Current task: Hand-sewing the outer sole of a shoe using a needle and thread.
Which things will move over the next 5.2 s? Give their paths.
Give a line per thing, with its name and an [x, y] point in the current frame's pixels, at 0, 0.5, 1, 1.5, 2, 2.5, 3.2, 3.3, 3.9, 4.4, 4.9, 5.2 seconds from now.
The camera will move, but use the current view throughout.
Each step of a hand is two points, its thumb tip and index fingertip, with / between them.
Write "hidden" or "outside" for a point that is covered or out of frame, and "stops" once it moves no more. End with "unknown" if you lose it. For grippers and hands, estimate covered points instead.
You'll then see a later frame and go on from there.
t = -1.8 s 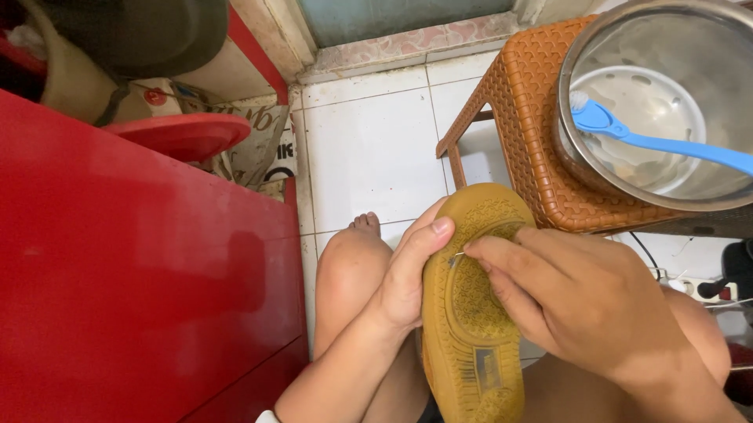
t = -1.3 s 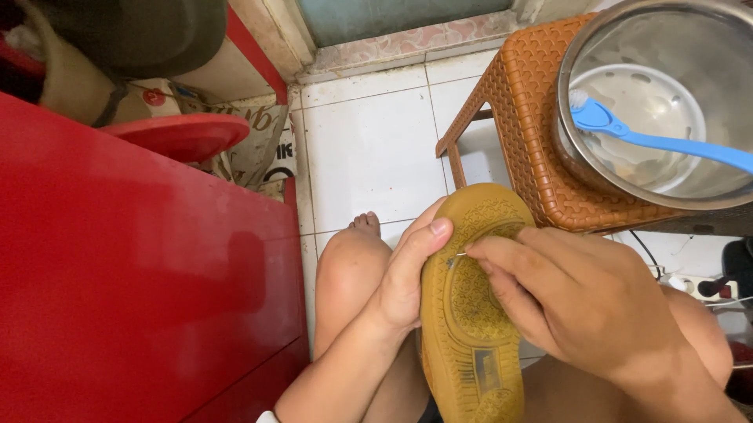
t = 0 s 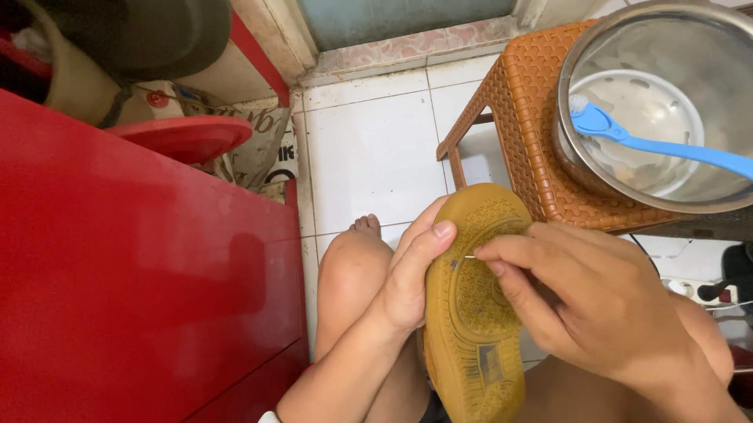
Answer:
shoe with mustard-yellow rubber sole: [475, 303] [476, 305] [476, 304] [475, 312] [466, 325] [467, 327] [469, 326] [469, 327] [470, 323] [469, 316] stops
thin bent metal needle: [472, 257] [465, 270] [465, 268] [470, 269] [475, 265] [471, 280] [467, 282] [466, 284] [465, 278] [462, 271] stops
left hand: [448, 225]/[483, 208] [448, 225]/[482, 211] [447, 225]/[483, 210] [451, 229]/[492, 215] [458, 228]/[512, 248] [463, 233]/[514, 258] [464, 232]/[519, 257] [465, 231]/[517, 258] [462, 228]/[521, 250] [456, 221]/[512, 246] stops
right hand: [499, 264]/[482, 253] [503, 273]/[475, 268] [508, 270]/[475, 265] [512, 272]/[484, 265] [532, 273]/[491, 263] [531, 286]/[488, 273] [527, 286]/[487, 277] [526, 288]/[486, 279] [518, 283]/[480, 271] [513, 272]/[476, 264] [517, 280]/[479, 267] [517, 280]/[481, 266]

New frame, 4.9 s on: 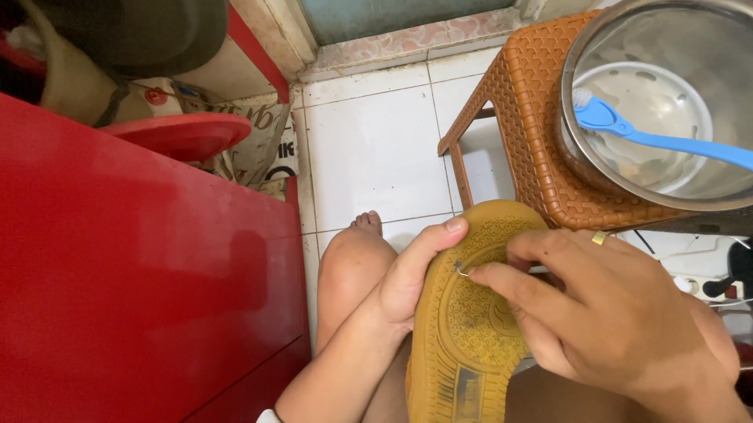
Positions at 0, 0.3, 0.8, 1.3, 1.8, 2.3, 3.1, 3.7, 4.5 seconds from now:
left hand: [459, 221]/[513, 248] [459, 222]/[517, 247] [461, 221]/[519, 245] [464, 223]/[521, 242] [466, 222]/[518, 240] [461, 220]/[516, 229] [457, 218]/[512, 232] [454, 217]/[512, 237] [453, 219]/[509, 238]
right hand: [520, 283]/[481, 270] [519, 283]/[483, 269] [523, 271]/[484, 265] [519, 281]/[484, 270] [520, 269]/[485, 267] [521, 280]/[482, 266] [520, 271]/[482, 265] [520, 272]/[483, 264] [528, 266]/[483, 258]

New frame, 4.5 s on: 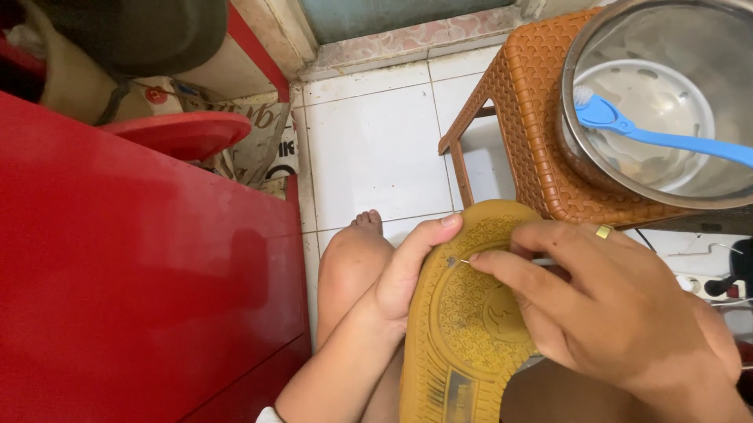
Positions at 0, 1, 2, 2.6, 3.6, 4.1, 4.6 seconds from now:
left hand: [453, 219]/[508, 237] [457, 218]/[509, 243] [454, 218]/[512, 235] [457, 219]/[513, 242] [452, 216]/[511, 236] [462, 218]/[514, 223] [454, 215]/[497, 214]
right hand: [528, 266]/[483, 258] [527, 267]/[484, 259] [527, 266]/[484, 259] [519, 274]/[482, 264] [521, 269]/[481, 261] [528, 269]/[488, 261] [516, 276]/[481, 262]

